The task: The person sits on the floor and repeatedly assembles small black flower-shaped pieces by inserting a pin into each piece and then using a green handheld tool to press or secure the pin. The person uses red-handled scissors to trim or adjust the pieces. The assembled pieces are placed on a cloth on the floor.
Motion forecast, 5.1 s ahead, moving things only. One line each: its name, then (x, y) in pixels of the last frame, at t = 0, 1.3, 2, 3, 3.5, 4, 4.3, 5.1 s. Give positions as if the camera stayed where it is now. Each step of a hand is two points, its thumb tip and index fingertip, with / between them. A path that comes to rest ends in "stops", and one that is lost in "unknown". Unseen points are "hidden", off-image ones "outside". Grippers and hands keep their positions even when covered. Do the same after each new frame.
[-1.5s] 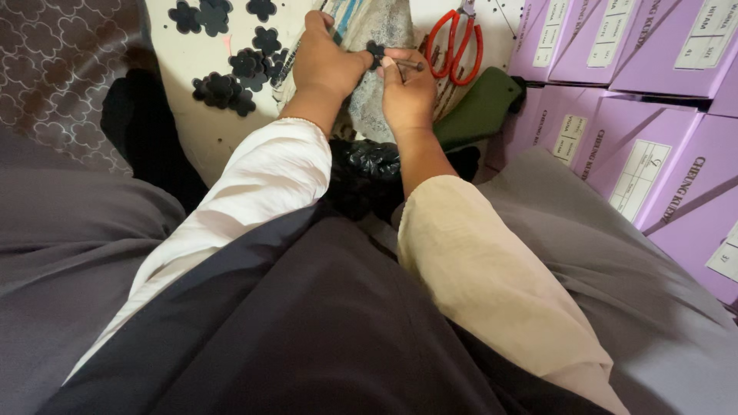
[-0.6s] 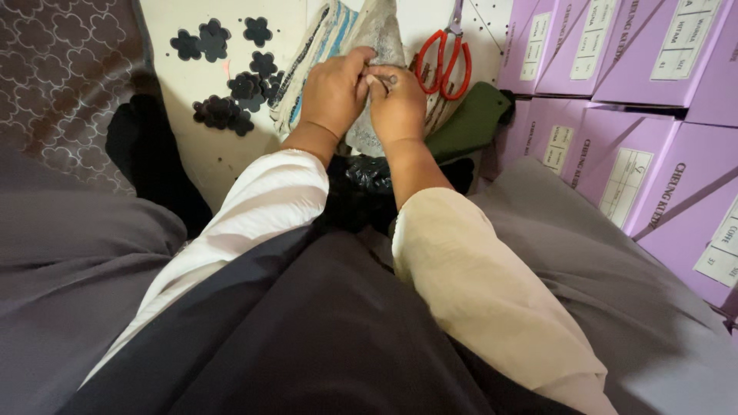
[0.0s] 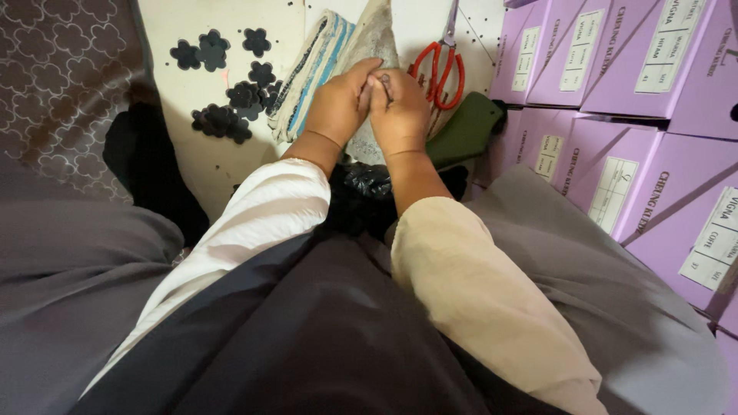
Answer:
green shoe-last tool: (464, 130) (472, 102) (380, 93) (389, 80) (395, 81) (384, 88) (416, 67) (429, 48)
left hand: (371, 83)/(376, 61) (366, 85)/(371, 76) (359, 85)/(369, 79) (366, 89)/(376, 78) stops
right hand: (374, 80)/(376, 77) (437, 111)/(476, 118) (367, 135)/(423, 73) (376, 127)/(435, 65) (379, 126)/(437, 68) (373, 131)/(418, 80) (380, 114)/(437, 59) (390, 98)/(460, 50)

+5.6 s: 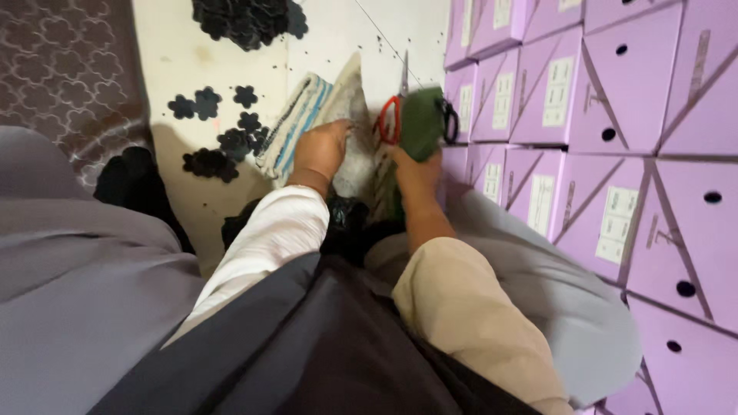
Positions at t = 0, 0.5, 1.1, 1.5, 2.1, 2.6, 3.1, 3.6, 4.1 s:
black flower-shaped piece: hidden (340, 131) (352, 88) (419, 12) (597, 12) (603, 16) outside (598, 72) (605, 92)
thin metal pin punch: (349, 127) (360, 116) (376, 100) (474, 67) (732, 77) (707, 92) (704, 134) outside outside
green shoe-last tool: (420, 129) (440, 155) (419, 166) stops
left hand: (344, 131)/(348, 127) (323, 132)/(293, 89) (357, 101)/(348, 80) (423, 24)/(405, 15) (561, 36)/(568, 13) (576, 39)/(579, 15) outside (581, 83)/(596, 66) (573, 69)/(587, 83)
right hand: (392, 150)/(423, 138) (396, 143)/(410, 125) (372, 102)/(373, 95) (459, 72)/(472, 53) (618, 93)/(613, 81) (588, 101)/(601, 81) (602, 104)/(599, 93) (635, 87)/(690, 92) (630, 97)/(695, 94)

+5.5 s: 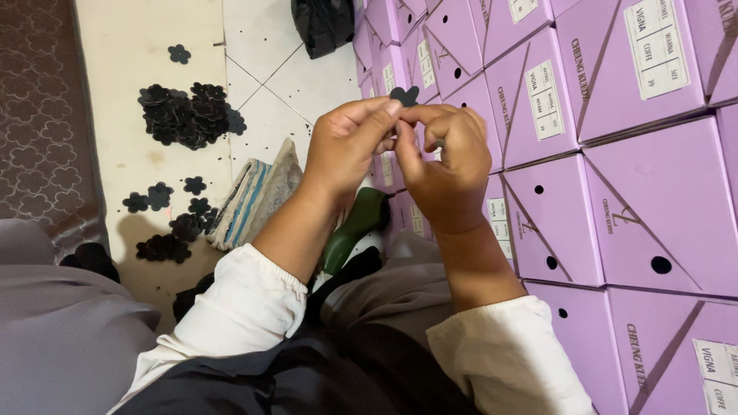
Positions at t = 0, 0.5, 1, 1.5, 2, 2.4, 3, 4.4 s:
black flower-shaped piece: (404, 99) (396, 113) (393, 117) (343, 96) (299, 83) (301, 81) (315, 74) (350, 61)
thin metal pin punch: hidden (439, 122) (453, 110) (360, 169) (314, 197) (292, 211) stops
red-handled scissors: (321, 190) (321, 190) (321, 190) (321, 190) (321, 190) (313, 80) (300, 60) (379, 85)
left hand: (392, 109)/(401, 105) (385, 111)/(391, 117) (397, 129)/(395, 122) (346, 105)/(346, 104) (296, 84)/(296, 86) (298, 85)/(302, 87) (310, 78)/(311, 75) (342, 70)/(352, 72)
right hand: (410, 127)/(434, 144) (398, 124)/(419, 121) (409, 117)/(434, 122) (368, 147)/(373, 146) (292, 214)/(304, 209) (325, 185)/(336, 174) (331, 155)/(331, 158) (379, 134)/(417, 81)

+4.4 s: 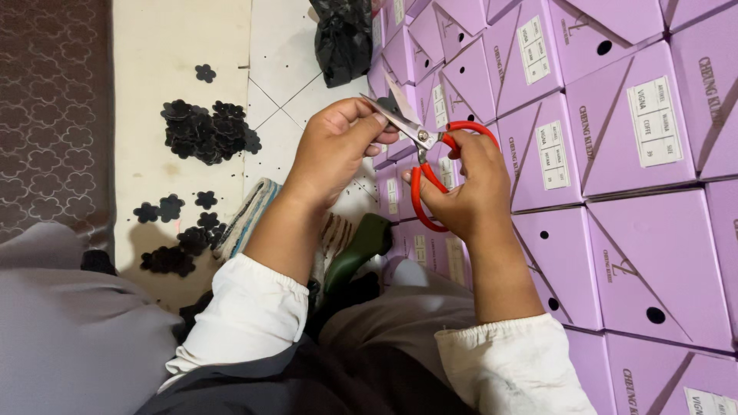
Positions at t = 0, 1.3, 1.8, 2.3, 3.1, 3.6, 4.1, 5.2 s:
black flower-shaped piece: (389, 111) (388, 113) (385, 113) (414, 142) (377, 151) (230, 171) (210, 130) hidden
red-handled scissors: (428, 145) (425, 145) (423, 142) (486, 137) (415, 180) (342, 214) (337, 213) (340, 199)
left hand: (381, 118)/(389, 120) (381, 119)/(388, 120) (377, 116)/(384, 115) (404, 141)/(413, 133) (374, 156)/(371, 153) (232, 166)/(226, 165) (214, 124)/(207, 123) (210, 202)/(202, 196)
right hand: (407, 177)/(448, 134) (399, 170)/(440, 133) (401, 170)/(438, 142) (452, 145)/(462, 146) (397, 189)/(420, 189) (343, 224)/(357, 218) (337, 225)/(349, 213) (326, 207)/(334, 207)

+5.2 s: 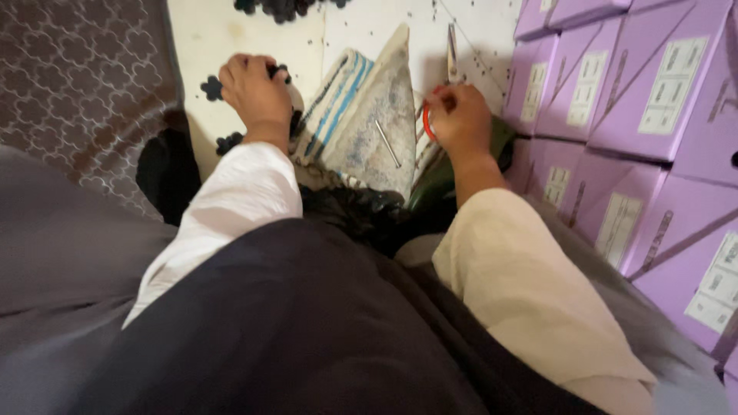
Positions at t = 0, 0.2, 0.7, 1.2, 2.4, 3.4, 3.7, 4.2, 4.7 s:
black flower-shaped piece: (277, 73) (284, 75) (343, 66) (321, 62) (373, 116) stops
thin metal pin punch: (387, 144) (387, 144) (401, 108) (409, 115) (412, 106) (403, 103) (403, 103) (395, 103) (395, 116)
left hand: (283, 74)/(273, 65) (281, 76)/(273, 74) (336, 82)/(324, 52) (323, 78)/(325, 69) (367, 116)/(361, 108) (367, 103)/(375, 97) (361, 93)/(361, 89) (360, 130)/(356, 116) (365, 119)/(351, 112)
right hand: (429, 96)/(440, 97) (379, 150)/(399, 145) (399, 123)/(406, 120) (396, 131)/(389, 118) (435, 88)/(425, 88) (413, 96)/(403, 96) (416, 96)/(405, 95) (406, 98)/(401, 99) (397, 118)/(392, 116)

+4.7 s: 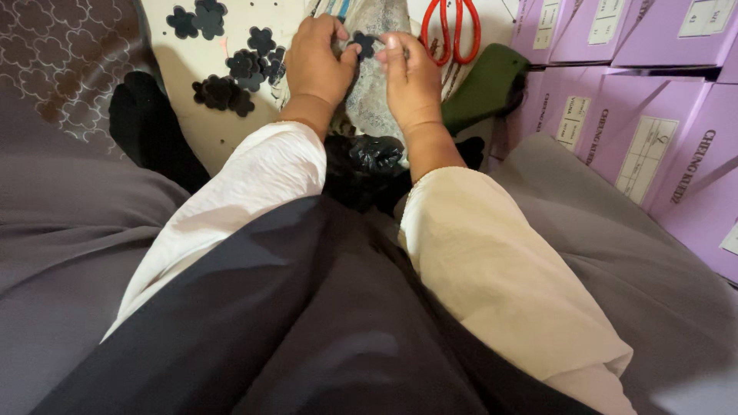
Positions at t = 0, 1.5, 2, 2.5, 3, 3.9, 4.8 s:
left hand: (356, 48)/(339, 38) (358, 47)/(332, 35) (356, 50)/(326, 33) (357, 47)/(324, 34) (314, 24)/(306, 14) (358, 48)/(332, 27) (309, 30)/(296, 17)
right hand: (391, 42)/(387, 42) (382, 43)/(381, 46) (379, 52)/(381, 45) (378, 51)/(378, 43) (378, 52)/(376, 42) (384, 48)/(386, 41) (376, 47)/(378, 39)

